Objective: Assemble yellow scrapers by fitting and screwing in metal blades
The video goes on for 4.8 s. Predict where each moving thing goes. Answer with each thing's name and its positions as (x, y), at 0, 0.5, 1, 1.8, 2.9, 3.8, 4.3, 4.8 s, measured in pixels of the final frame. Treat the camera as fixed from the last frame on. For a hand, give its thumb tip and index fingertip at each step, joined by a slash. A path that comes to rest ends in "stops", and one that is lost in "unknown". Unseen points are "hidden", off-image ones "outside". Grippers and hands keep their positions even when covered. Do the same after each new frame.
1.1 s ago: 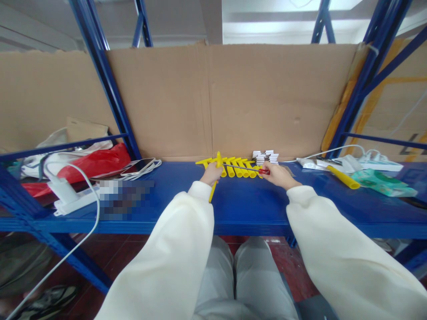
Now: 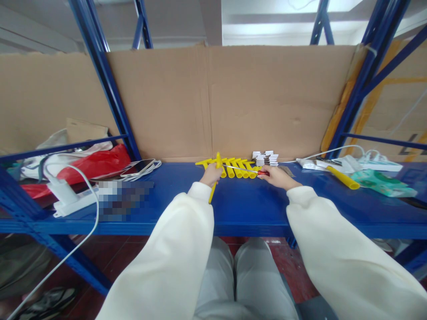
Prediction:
yellow plastic scraper: (216, 172) (216, 172) (216, 171) (221, 164) (234, 175) stops
red-handled screwdriver: (258, 172) (258, 173) (259, 173) (261, 177) (271, 180) (281, 179) stops
left hand: (223, 169)/(224, 169) (221, 170)/(224, 170) (221, 170)/(224, 169) (221, 165)/(222, 157) (234, 178)/(238, 171) stops
right hand: (259, 175)/(260, 176) (259, 176)/(260, 175) (259, 175)/(262, 176) (265, 179)/(264, 178) (282, 173)/(275, 175) (285, 170)/(282, 172) unknown

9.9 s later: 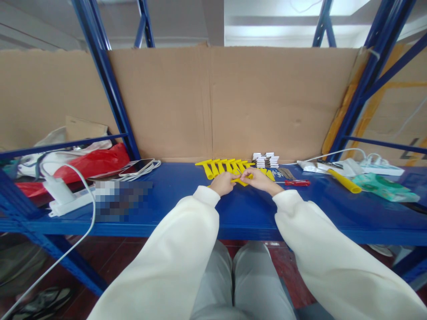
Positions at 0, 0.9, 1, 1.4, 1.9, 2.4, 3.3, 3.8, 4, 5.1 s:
yellow plastic scraper: (237, 180) (237, 180) (237, 180) (238, 176) (236, 171) (235, 170) (228, 172) (228, 183) (229, 183) (230, 187)
left hand: (234, 183)/(240, 176) (234, 182)/(239, 177) (234, 182)/(239, 176) (234, 180)/(240, 173) (234, 177)/(241, 171) (233, 176)/(241, 168) (235, 172)/(239, 157) (239, 175)/(235, 159) (241, 177)/(237, 162) (241, 180)/(239, 168)
right hand: (240, 178)/(243, 180) (241, 178)/(242, 179) (240, 177)/(241, 175) (241, 174)/(241, 169) (240, 174)/(243, 170) (241, 173)/(245, 169) (283, 170)/(281, 170) (281, 175)/(278, 176) (281, 175)/(277, 176) (267, 168)/(264, 169)

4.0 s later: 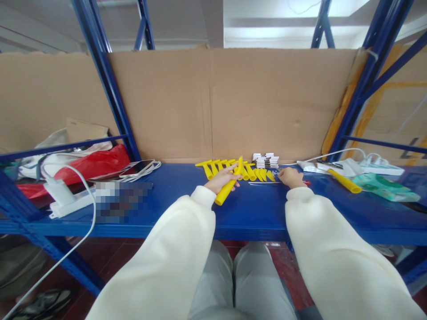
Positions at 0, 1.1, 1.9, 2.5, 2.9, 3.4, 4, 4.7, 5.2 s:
left hand: (241, 177)/(237, 162) (241, 181)/(239, 169) (243, 182)/(241, 169) (243, 182)/(242, 170) (242, 182)/(242, 171) (243, 178)/(243, 166) stops
right hand: (281, 175)/(278, 176) (267, 168)/(264, 170) (247, 170)/(249, 173) (248, 170)/(249, 173) (247, 170)/(248, 173) (248, 165)/(251, 168) (247, 165)/(250, 169) (245, 166)/(249, 163) (244, 167)/(245, 166)

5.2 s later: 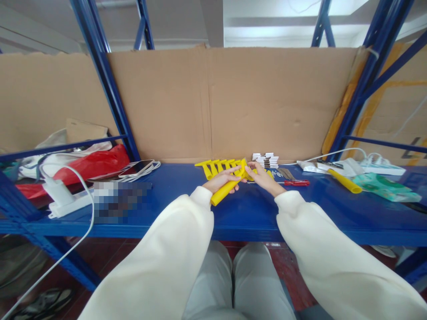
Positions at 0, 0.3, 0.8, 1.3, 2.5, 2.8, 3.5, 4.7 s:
red-handled screwdriver: (286, 183) (286, 183) (282, 182) (279, 184) (271, 173) stops
left hand: (242, 179)/(242, 165) (237, 172)/(234, 159) (231, 171)/(228, 160) (231, 173)/(227, 162) (231, 174)/(227, 162) (231, 174)/(227, 162) (231, 175)/(227, 163) (231, 171)/(226, 157)
right hand: (244, 167)/(245, 166) (257, 160)/(257, 163) (281, 179)/(282, 182) (276, 183)/(280, 182) (267, 176)/(273, 176) (267, 176)/(273, 176) (269, 177)/(274, 174) (267, 173)/(270, 174)

